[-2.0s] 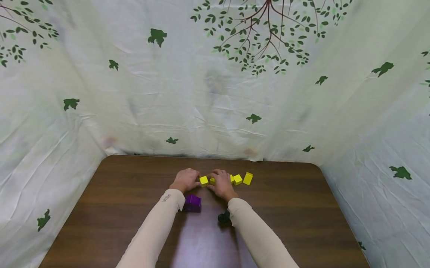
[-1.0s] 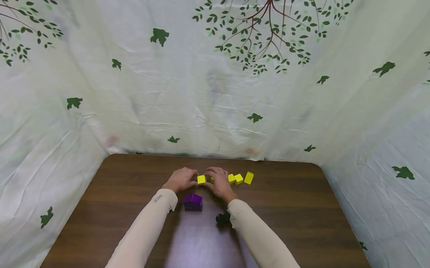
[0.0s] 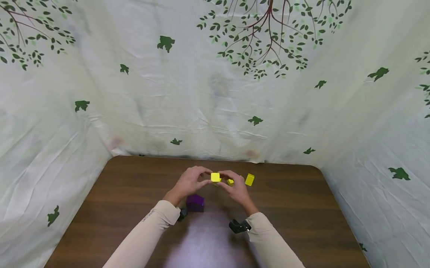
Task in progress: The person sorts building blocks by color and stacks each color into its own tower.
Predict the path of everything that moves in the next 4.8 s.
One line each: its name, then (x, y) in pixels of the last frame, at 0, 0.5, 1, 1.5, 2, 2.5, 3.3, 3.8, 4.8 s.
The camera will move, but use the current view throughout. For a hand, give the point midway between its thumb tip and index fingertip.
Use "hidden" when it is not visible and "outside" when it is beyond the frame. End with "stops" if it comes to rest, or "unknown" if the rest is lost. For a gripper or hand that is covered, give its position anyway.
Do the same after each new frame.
yellow cube block: (215, 177) (228, 189) (228, 200) (225, 209) stops
left hand: (206, 178) (218, 188) (219, 199) (215, 207) stops
right hand: (212, 178) (224, 189) (224, 200) (220, 208) (218, 209) (218, 209) (224, 204) (218, 182) (211, 180)

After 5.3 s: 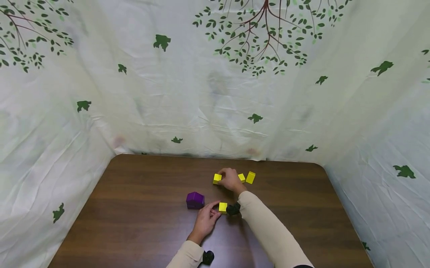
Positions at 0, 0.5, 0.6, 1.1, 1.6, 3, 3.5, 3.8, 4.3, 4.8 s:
yellow cube block: (218, 179) (226, 186) (227, 188) (234, 200) (234, 206) (231, 207) stops
right hand: (212, 179) (220, 185) (221, 187) (228, 199) (228, 204) (228, 204) (238, 187) (238, 178) (235, 178) (235, 182)

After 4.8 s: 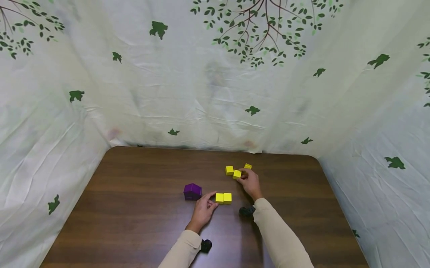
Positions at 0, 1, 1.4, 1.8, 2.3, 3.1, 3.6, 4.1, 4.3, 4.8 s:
yellow cube block: (237, 175) (236, 189) (229, 191) (225, 192) (220, 195) stops
right hand: (232, 174) (231, 189) (225, 190) (219, 192) (216, 194) (215, 194) (225, 189) (228, 172) (226, 169) (222, 171)

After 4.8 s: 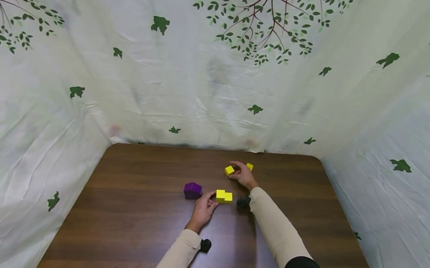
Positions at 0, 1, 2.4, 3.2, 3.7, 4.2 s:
yellow cube block: (229, 170) (232, 179) (230, 194) stops
right hand: (224, 170) (227, 179) (226, 193) (225, 194) (238, 190) (247, 170)

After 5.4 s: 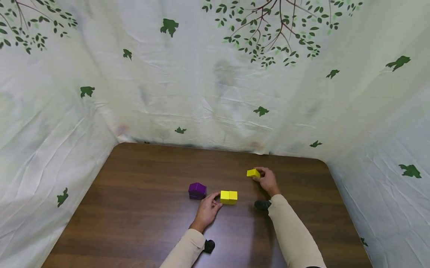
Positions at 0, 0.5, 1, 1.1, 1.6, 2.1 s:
yellow triangular block: (253, 173) (250, 184) (246, 194) (245, 195) (245, 195) (242, 192)
right hand: (248, 173) (245, 183) (241, 192) (240, 194) (241, 194) (238, 190)

